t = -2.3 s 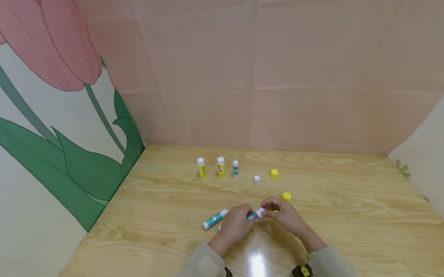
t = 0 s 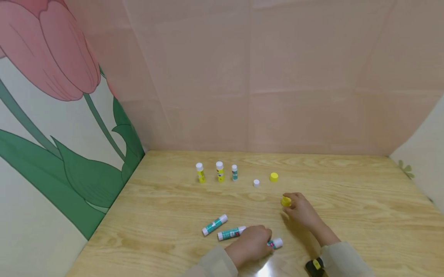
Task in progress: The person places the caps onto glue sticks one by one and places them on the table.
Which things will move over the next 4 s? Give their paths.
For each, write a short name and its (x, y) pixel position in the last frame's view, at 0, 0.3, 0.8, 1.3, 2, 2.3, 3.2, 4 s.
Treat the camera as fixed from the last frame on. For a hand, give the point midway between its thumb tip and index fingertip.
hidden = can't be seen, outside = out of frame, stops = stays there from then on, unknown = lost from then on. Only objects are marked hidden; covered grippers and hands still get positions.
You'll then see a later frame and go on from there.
yellow cap: (286, 202) (286, 202) (285, 203) (285, 203) (283, 203) (283, 204) (279, 202) (275, 200)
left hand: (282, 248) (282, 245) (284, 243) (281, 235) (265, 227) (256, 219) (232, 203) (220, 191)

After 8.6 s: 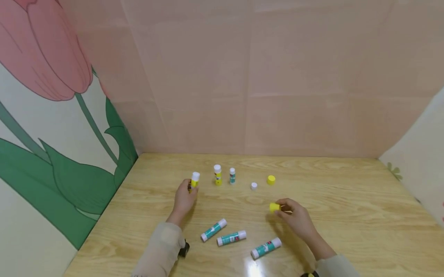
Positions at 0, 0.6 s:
yellow glue stick: (194, 184) (201, 190)
left hand: (207, 184) (214, 189)

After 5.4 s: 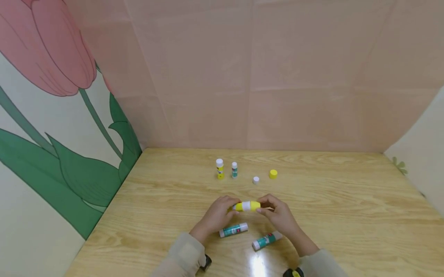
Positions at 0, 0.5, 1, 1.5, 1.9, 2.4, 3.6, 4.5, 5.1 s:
yellow cap: (255, 205) (255, 206) (253, 208) (253, 209) (253, 210) (253, 210) (243, 206) (230, 201) (224, 201)
yellow glue stick: (239, 206) (239, 208) (239, 209) (240, 210) (240, 211) (241, 210) (231, 208) (219, 206) (213, 207)
left hand: (252, 207) (252, 208) (253, 210) (254, 210) (254, 211) (255, 210) (245, 208) (233, 206) (228, 208)
right hand: (268, 206) (267, 206) (265, 209) (264, 210) (265, 211) (266, 210) (271, 209) (281, 210) (289, 206)

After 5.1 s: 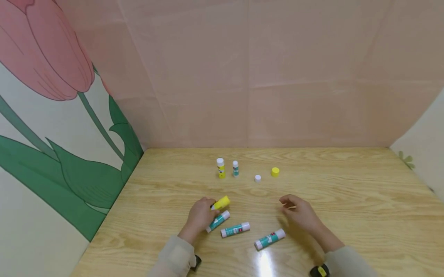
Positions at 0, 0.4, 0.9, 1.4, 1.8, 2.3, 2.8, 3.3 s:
left hand: (230, 207) (226, 209) (224, 211) (225, 208) (225, 203) (226, 193) (225, 180) (227, 175)
right hand: (291, 204) (293, 202) (292, 200) (293, 196) (293, 193) (292, 189) (291, 185) (291, 179)

